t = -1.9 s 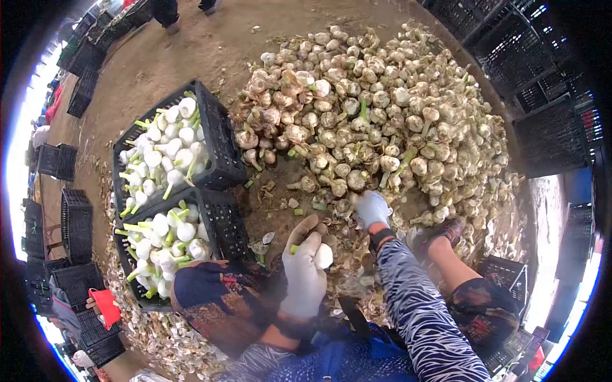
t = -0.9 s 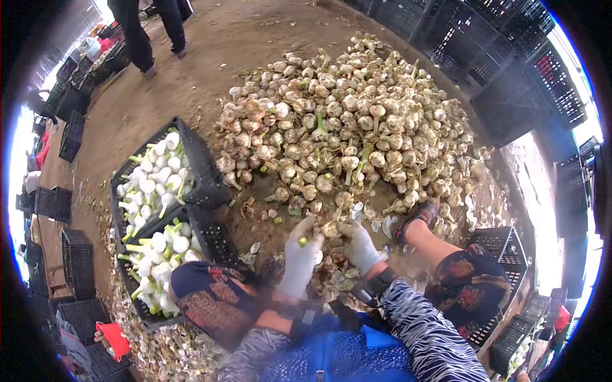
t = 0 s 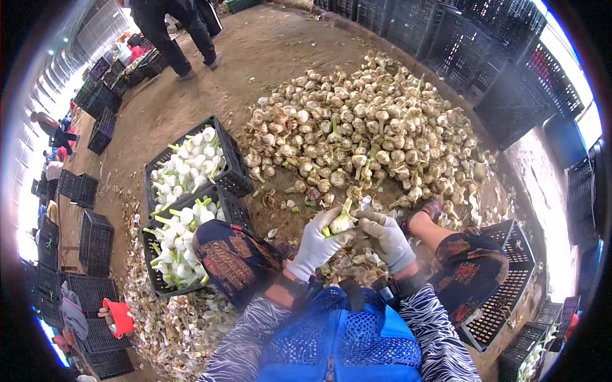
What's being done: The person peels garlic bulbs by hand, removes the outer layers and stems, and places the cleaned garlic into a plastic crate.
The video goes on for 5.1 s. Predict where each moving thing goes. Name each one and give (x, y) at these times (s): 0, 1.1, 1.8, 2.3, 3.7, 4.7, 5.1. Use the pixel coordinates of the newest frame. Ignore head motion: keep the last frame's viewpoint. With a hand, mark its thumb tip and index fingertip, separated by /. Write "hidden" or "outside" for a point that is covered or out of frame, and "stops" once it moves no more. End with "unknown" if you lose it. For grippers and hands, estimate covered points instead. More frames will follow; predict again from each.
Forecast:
small white garlic bulb with green stem: (328, 232) hidden (326, 248) (324, 245) (324, 240) (308, 219) (304, 213)
garlic bulb with long green stem: (341, 223) (341, 216) (343, 228) (341, 229) (358, 198) (301, 199) (299, 197)
left hand: (352, 234)/(342, 209) (340, 217)/(336, 209) (331, 232)/(340, 217) (333, 224)/(338, 210) (325, 216)/(328, 203) (301, 195)/(291, 198) (296, 196)/(293, 195)
right hand: (364, 222)/(354, 218) (357, 230)/(354, 220) (367, 217)/(360, 213) (354, 216)/(349, 211) (365, 210)/(363, 211) (352, 226)/(354, 227) (324, 201)/(333, 192)

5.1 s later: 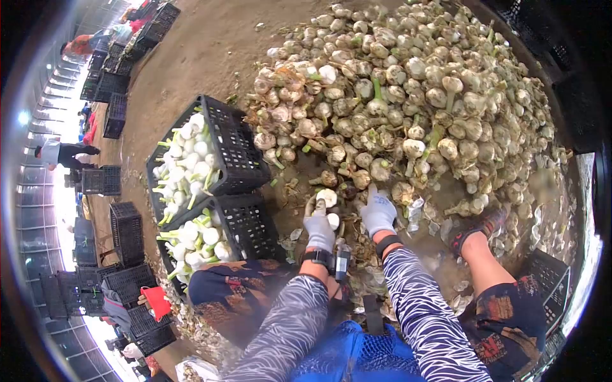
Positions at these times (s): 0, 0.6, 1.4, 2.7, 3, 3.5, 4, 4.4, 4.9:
small white garlic bulb with green stem: (332, 222) (298, 296) (346, 359) (351, 351) (359, 364) (251, 250) hidden hidden hidden
garlic bulb with long green stem: (326, 199) (312, 264) (361, 354) (373, 339) (378, 346) (236, 231) hidden hidden hidden
small garlic bulb with thin stem: hidden (358, 259) hidden (397, 345) (427, 304) (402, 310) (385, 290) (371, 311) (366, 326)
left hand: (321, 198)/(318, 194) (273, 270)/(305, 232) (362, 358)/(367, 324) (379, 343)/(365, 340) (368, 361)/(376, 331) (218, 227)/(233, 220) (338, 287)/(333, 242) (373, 318)/(370, 291) (375, 335)/(366, 314)
right hand: (360, 204)/(374, 189) (370, 244)/(359, 229) (375, 381)/(370, 355) (394, 341)/(401, 336) (425, 298)/(430, 292) (404, 296)/(399, 286) (402, 268)/(385, 269) (381, 305)/(371, 289) (396, 335)/(383, 316)

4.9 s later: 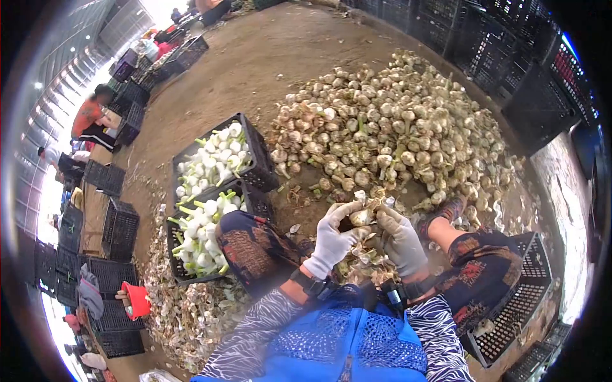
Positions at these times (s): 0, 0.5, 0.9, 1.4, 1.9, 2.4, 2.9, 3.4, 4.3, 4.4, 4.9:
small garlic bulb with thin stem: (361, 217) (359, 216) (360, 226) (362, 215) (357, 217) (345, 229) (355, 237) (374, 229) (358, 222) (361, 220) (328, 202)
left hand: (367, 230)/(360, 205) (366, 230)/(360, 207) (367, 236)/(360, 212) (346, 207)/(348, 199) (355, 213)/(350, 203) (342, 206)/(352, 218) (353, 209)/(373, 218) (368, 230)/(375, 219) (346, 207)/(365, 206) (346, 207)/(366, 206) (310, 197)/(327, 188)
right hand: (381, 216)/(371, 209) (381, 213)/(369, 213) (371, 222)/(367, 217) (374, 223)/(371, 218) (368, 224)/(362, 220) (352, 243)/(345, 241) (387, 213)/(380, 211) (407, 205)/(402, 198) (384, 212)/(386, 207) (387, 213)/(389, 208) (373, 238)/(371, 226)

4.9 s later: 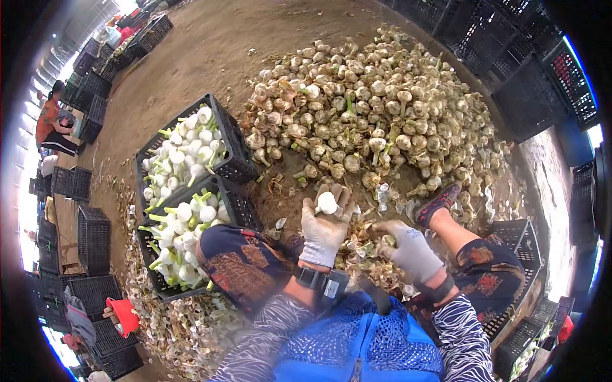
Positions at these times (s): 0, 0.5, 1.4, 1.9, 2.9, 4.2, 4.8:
small garlic bulb with thin stem: (327, 202) (332, 210) hidden hidden (365, 249) (358, 261) (356, 258)
garlic bulb with thick green stem: hidden (349, 191) (355, 194) (397, 233) (383, 214) (381, 249) (377, 245)
left hand: (305, 197)/(326, 185) (313, 199)/(320, 194) (360, 205)/(350, 185) (401, 250)/(398, 218) (357, 213)/(377, 210) (363, 249)/(379, 221) (363, 247)/(377, 222)
right hand: (383, 242)/(380, 228) (342, 192)/(342, 189) (361, 188)/(357, 188) (407, 224)/(398, 223) (400, 222)/(394, 212) (408, 254)/(400, 235) (394, 250)/(393, 234)

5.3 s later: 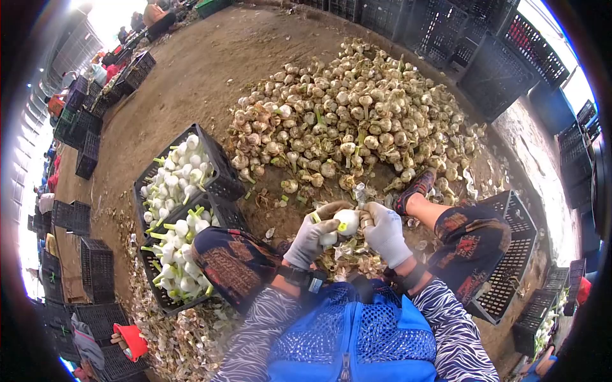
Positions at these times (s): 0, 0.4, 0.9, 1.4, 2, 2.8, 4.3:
garlic bulb with thick green stem: (346, 222) (338, 217) (331, 210) hidden hidden hidden hidden
round yellowish garlic bulb: (290, 185) (290, 185) (290, 185) (290, 185) (298, 197) (354, 200) (351, 216)
left hand: (337, 222)/(343, 204) (323, 204)/(341, 206) (312, 198)/(332, 197) (187, 160)/(182, 167) (303, 199)/(295, 194) (359, 209)/(344, 184) (331, 199)/(356, 211)
right hand: (363, 216)/(363, 213) (350, 231)/(346, 225) (352, 213)/(353, 197) (344, 193)/(345, 193) (337, 206)/(339, 208) (361, 190)/(359, 195) (363, 212)/(356, 211)

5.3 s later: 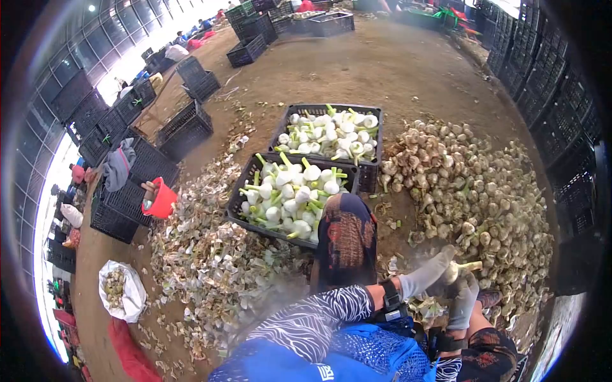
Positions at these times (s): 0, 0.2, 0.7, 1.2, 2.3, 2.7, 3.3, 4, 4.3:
round yellowish garlic bulb: (449, 271) (459, 269) (440, 277) (438, 289) hidden hidden hidden hidden hidden
brown garlic bulb with dry stem: (448, 251) (448, 251) (448, 251) (448, 251) (448, 251) (448, 258) (449, 268) (452, 272) (447, 259)
left hand: (454, 254)/(453, 259) (458, 268)/(457, 244) (442, 257)/(449, 273) (447, 275)/(444, 289) (425, 293)/(429, 280) (437, 266)/(430, 250) (457, 282)/(458, 251) (454, 279)/(460, 259) (452, 258)/(449, 245)
right hand: (459, 276)/(456, 270) (458, 281)/(456, 271) (448, 290)/(440, 286) (453, 290)/(464, 283) (390, 160)/(392, 152) (453, 260)/(454, 255) (466, 263)/(461, 260) (461, 278)/(457, 273) (452, 279)/(449, 274)

